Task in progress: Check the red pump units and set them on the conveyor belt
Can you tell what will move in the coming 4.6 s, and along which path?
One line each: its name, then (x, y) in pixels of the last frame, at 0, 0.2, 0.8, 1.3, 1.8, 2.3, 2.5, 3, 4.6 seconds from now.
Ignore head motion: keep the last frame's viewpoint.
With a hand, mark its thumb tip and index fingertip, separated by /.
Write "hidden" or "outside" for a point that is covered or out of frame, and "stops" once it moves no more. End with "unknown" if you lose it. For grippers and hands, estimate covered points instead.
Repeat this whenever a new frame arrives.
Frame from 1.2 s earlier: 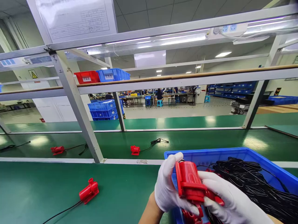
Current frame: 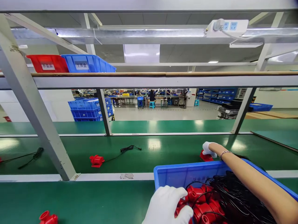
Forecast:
red pump with black cord: (206, 156) (203, 158) (191, 182) stops
left hand: (186, 210)/(187, 197) (188, 212)/(187, 196) (188, 209)/(189, 199) (188, 210)/(189, 200) (181, 195)/(185, 187) (178, 204)/(199, 204) (172, 203)/(192, 201) (170, 204)/(186, 202) (162, 204)/outside
right hand: (199, 148)/(201, 146) (199, 153)/(201, 152) outside outside outside/(199, 220) (215, 222)/(206, 196) (207, 223)/(199, 195) outside/(194, 191) outside

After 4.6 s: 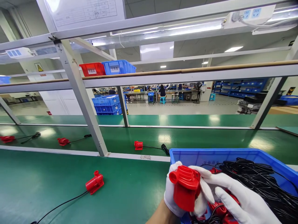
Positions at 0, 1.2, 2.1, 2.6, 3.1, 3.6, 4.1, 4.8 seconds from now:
red pump with black cord: (185, 187) (211, 190) (216, 134) (188, 120) (173, 146) (160, 152) stops
red pump with black cord: hidden hidden hidden hidden hidden (191, 223) (192, 190) (193, 166)
left hand: (180, 159)/(211, 178) (208, 197)/(189, 160) (162, 161)/(162, 146) (135, 156)/(142, 145) (111, 158)/(126, 143) (132, 157)/(144, 147) (180, 172)/(186, 163) (186, 160)/(195, 155)
right hand: (215, 190)/(200, 177) (219, 202)/(204, 180) (230, 127)/(223, 136) (190, 120)/(195, 120) (173, 145)/(175, 143) (186, 169)/(189, 171) outside (198, 172)/(198, 157)

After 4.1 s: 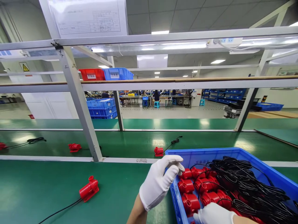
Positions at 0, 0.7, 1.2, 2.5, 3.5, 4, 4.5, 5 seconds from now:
red pump with black cord: (188, 181) (188, 162) (187, 165) (183, 168) (201, 167) (202, 101) (177, 124) (153, 145)
left hand: (177, 166)/(181, 160) (181, 158)/(188, 154) (171, 155)/(192, 156) (166, 158)/(193, 166) (193, 182)/(179, 151) (113, 151)/(116, 139) (114, 149)/(120, 140) (122, 146)/(129, 140)
right hand: outside (192, 168)/(191, 156) (192, 178)/(189, 161) (200, 191)/(195, 192) (205, 180)/(198, 183) (213, 98)/(217, 109) unknown

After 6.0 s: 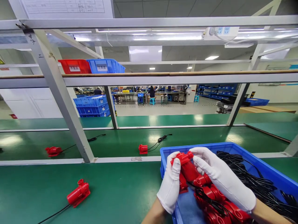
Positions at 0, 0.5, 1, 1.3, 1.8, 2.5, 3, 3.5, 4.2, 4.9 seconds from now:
red pump with black cord: (186, 166) (184, 169) (192, 168) (192, 169) (193, 176) (205, 147) (184, 117) (164, 142) (137, 151) (137, 151)
red pump with black cord: (183, 184) (183, 184) (183, 184) (183, 184) (183, 184) (183, 184) (183, 184) (183, 184) (178, 176) (178, 167)
left hand: (177, 158)/(181, 155) (168, 159)/(178, 153) (175, 160)/(187, 155) (174, 157)/(191, 161) (180, 163)/(186, 168) (169, 155)/(175, 154) (136, 144)/(144, 143) (133, 143)/(142, 143) (160, 151)/(168, 153) (165, 157)/(173, 153)
right hand: (193, 158)/(189, 155) (186, 179)/(185, 160) (196, 180)/(193, 160) (196, 182)/(195, 163) (196, 187)/(198, 169) (206, 139)/(207, 144) (185, 116)/(190, 115) (166, 143)/(167, 142) (180, 174)/(181, 174) (182, 174)/(182, 162)

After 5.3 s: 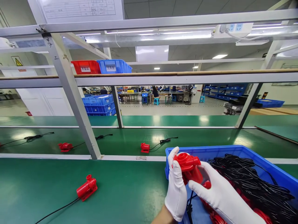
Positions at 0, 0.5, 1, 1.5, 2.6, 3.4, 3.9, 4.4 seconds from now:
red pump with black cord: (190, 169) (204, 170) (206, 177) (208, 168) (196, 131) (178, 141) stops
red pump with black cord: (185, 170) (185, 170) (185, 170) (185, 170) (185, 170) (185, 170) (189, 155) (192, 164)
left hand: (172, 161)/(175, 151) (180, 160)/(193, 160) (186, 163)/(193, 164) (185, 159)/(188, 163) (153, 142)/(159, 143) (161, 145)/(167, 147) (182, 154)/(180, 148) unknown
right hand: (191, 178)/(190, 164) (198, 178)/(203, 164) (208, 189)/(208, 184) (207, 186)/(206, 172) (195, 131)/(196, 129) (183, 162)/(185, 160) (190, 152)/(191, 153) (197, 170)/(194, 160)

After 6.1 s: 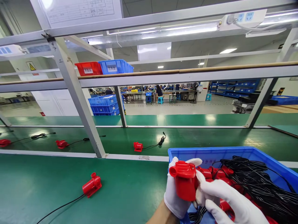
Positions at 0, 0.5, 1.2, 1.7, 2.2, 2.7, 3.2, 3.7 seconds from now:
red pump with black cord: (184, 179) (178, 179) (203, 185) (207, 155) (205, 99) (177, 143) (169, 151) (169, 151)
left hand: (173, 158)/(199, 163) (176, 163)/(198, 170) (204, 203)/(187, 158) (137, 175)/(136, 143) (123, 151)/(129, 137) (127, 146)/(133, 136) (148, 152)/(154, 143) (183, 164)/(187, 159)

